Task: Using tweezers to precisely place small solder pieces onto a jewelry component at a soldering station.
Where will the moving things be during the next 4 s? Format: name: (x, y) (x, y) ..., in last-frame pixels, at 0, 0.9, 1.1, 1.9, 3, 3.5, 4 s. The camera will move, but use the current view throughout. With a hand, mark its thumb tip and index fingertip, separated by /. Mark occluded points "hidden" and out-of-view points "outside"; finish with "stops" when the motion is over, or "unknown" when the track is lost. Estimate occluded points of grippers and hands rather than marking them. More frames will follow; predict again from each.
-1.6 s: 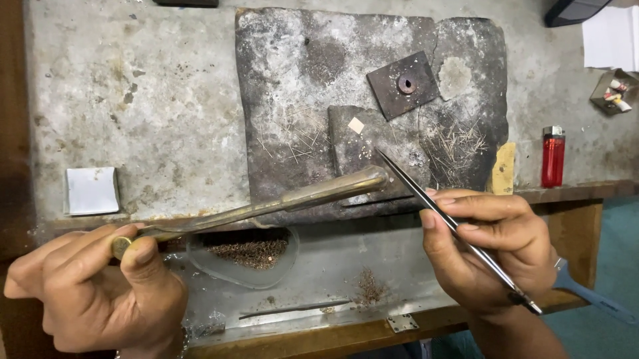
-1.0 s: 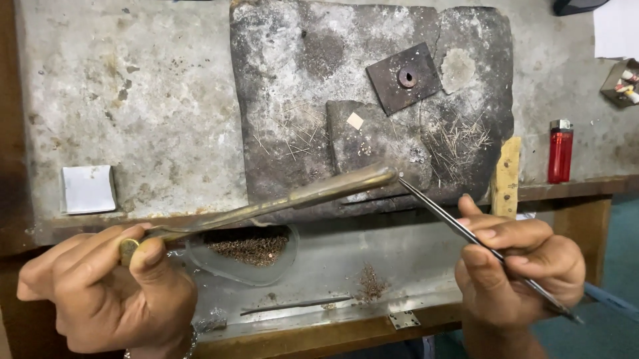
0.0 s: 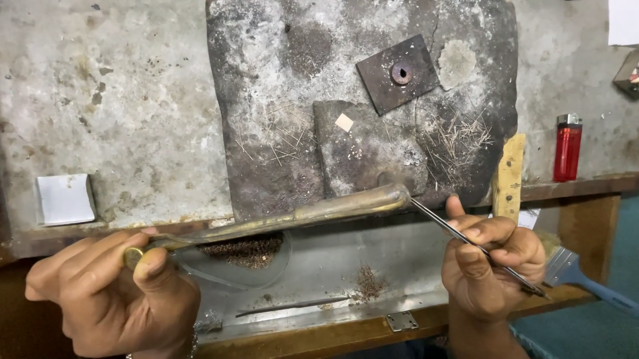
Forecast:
brass soldering torch: (272, 221) (260, 221) (273, 225) (280, 222) (282, 218) (258, 218) (257, 219)
left hand: (153, 250)/(135, 247) (143, 249)/(124, 247) (157, 249)/(134, 246) (165, 243)/(145, 236) (166, 241)/(144, 233) (142, 249)/(122, 247) (140, 251)/(120, 250)

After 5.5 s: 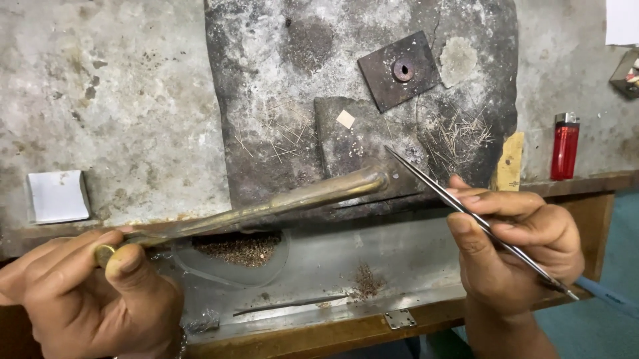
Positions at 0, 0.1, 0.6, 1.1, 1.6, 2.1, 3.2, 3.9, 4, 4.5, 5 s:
brass soldering torch: (248, 212) (245, 210) (245, 185) (254, 185) (256, 185) (256, 185) (279, 212) (282, 217) (277, 216) (291, 217) (291, 216)
steel tweezers: (480, 221) (490, 227) (470, 202) (467, 203) (467, 204) (467, 204) (488, 234) (480, 243) (478, 239) (482, 243) (482, 244)
left hand: (126, 249)/(105, 249) (122, 248)/(105, 251) (126, 229)/(113, 233) (138, 222)/(124, 225) (142, 220)/(125, 226) (143, 222)/(124, 225) (155, 239)/(137, 234) (166, 238)/(148, 236) (160, 241)/(142, 242) (173, 234)/(155, 230) (175, 235)/(157, 229)
right hand: (458, 221)/(499, 231) (468, 229)/(512, 241) (465, 207)/(500, 215) (456, 200)/(488, 212) (450, 200)/(485, 210) (450, 201)/(483, 209) (487, 240)/(512, 246) (472, 248)/(498, 254) stops

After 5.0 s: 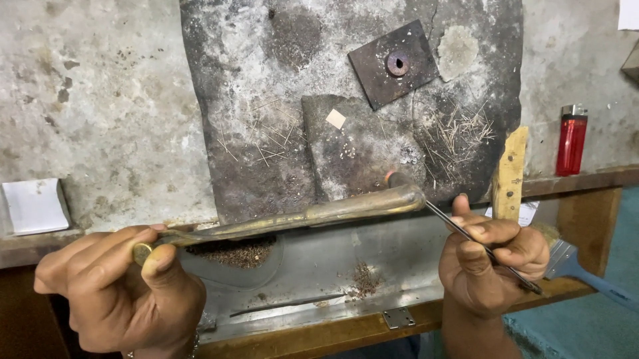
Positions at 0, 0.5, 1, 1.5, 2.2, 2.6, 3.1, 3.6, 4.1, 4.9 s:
brass soldering torch: (282, 221) (283, 221) (282, 220) (249, 217) (243, 223) (239, 224) (236, 221) (229, 220) (216, 223) (224, 220)
steel tweezers: (482, 246) (482, 246) (481, 245) (470, 236) (470, 238) (471, 239) (468, 242) (468, 242) (485, 240) (508, 176)
left hand: (157, 247)/(140, 239) (161, 247)/(141, 238) (160, 246)/(139, 237) (128, 254)/(110, 245) (121, 253)/(111, 248) (115, 255)/(101, 250) (119, 259)/(85, 251) (106, 262)/(83, 255) (87, 275)/(66, 267) (92, 261)/(79, 255)
right hand: (468, 250)/(497, 255) (468, 250)/(497, 254) (470, 250)/(498, 254) (469, 250)/(498, 255) (469, 251)/(501, 256) (469, 253)/(501, 256) (465, 253)/(497, 257) (464, 254)/(495, 258) (486, 252)/(517, 250) (489, 183)/(544, 177)

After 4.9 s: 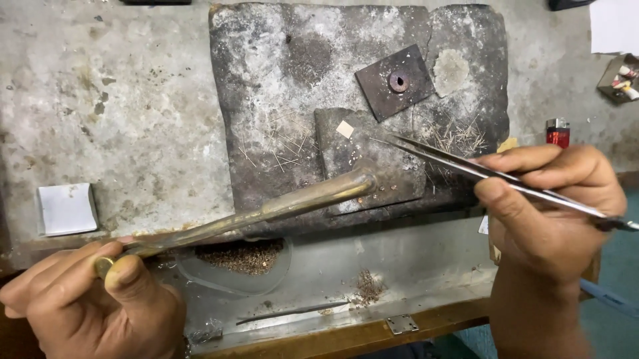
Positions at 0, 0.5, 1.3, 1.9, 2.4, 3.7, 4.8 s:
brass soldering torch: (240, 221) (236, 218) (248, 220) (267, 224) (283, 225) (288, 225) (270, 222)
steel tweezers: (499, 179) (503, 158) (474, 203) (513, 239) (478, 233) (475, 234) (472, 233)
left hand: (122, 256)/(107, 252) (118, 258)/(102, 253) (132, 257)/(109, 258) (157, 249)/(137, 251) (176, 244)/(154, 243) (179, 242)/(162, 238) (164, 244)/(144, 246)
right hand: (482, 186)/(531, 180) (491, 146)/(530, 159) (441, 202)/(482, 205) (492, 232)/(523, 233) (472, 232)/(498, 235) (468, 236)/(495, 239) (468, 238)/(494, 239)

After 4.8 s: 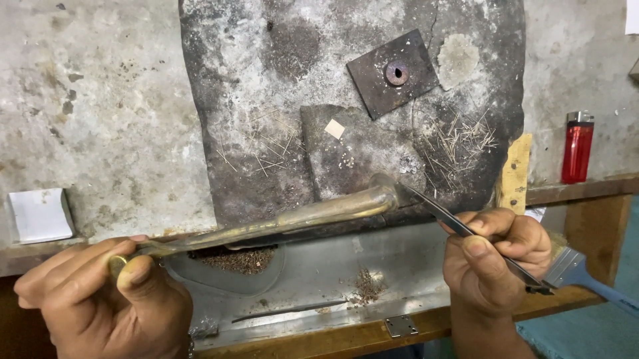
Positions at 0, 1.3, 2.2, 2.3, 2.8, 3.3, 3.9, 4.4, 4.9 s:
brass soldering torch: (257, 228) (165, 209) (144, 204) (134, 206) (119, 205) (129, 222) (129, 210) (136, 210) (183, 225)
steel tweezers: (477, 239) (458, 319) (365, 246) (369, 239) (402, 240) (513, 233) (362, 264) (413, 258) (525, 196)
left hand: (137, 257)/(120, 256) outside/(5, 297) outside outside outside outside outside outside (12, 305)/(20, 290)
right hand: (473, 245)/(502, 248) (433, 326)/(477, 334) (327, 234)/(369, 250) (329, 230)/(367, 239) (360, 227)/(398, 244) (472, 213)/(530, 236) (324, 247)/(370, 266) (376, 250)/(421, 276) (493, 206)/(550, 203)

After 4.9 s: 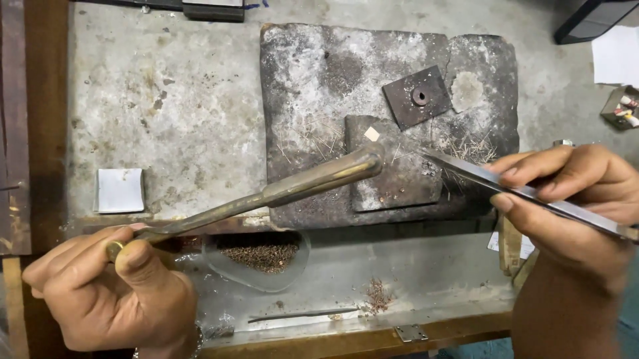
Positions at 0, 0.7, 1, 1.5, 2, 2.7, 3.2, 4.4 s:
brass soldering torch: (250, 202) (256, 206) (260, 207) (298, 216) (295, 218) (293, 218) (293, 216) (298, 219)
steel tweezers: (526, 193) (523, 175) (529, 175) (510, 220) (491, 222) stops
left hand: (130, 244)/(118, 243) (140, 243)/(126, 243) (150, 241)/(133, 242) (195, 230)/(175, 228) (195, 224)/(178, 227) (194, 226)/(173, 228) (199, 224)/(177, 224) (201, 226)/(180, 225)
right hand: (501, 203)/(546, 197) (500, 161)/(525, 172) (492, 168)/(536, 170) (495, 221)/(529, 219) (484, 229)/(514, 227) (490, 229)/(515, 223) (489, 229)/(513, 224) (487, 233)/(511, 225)

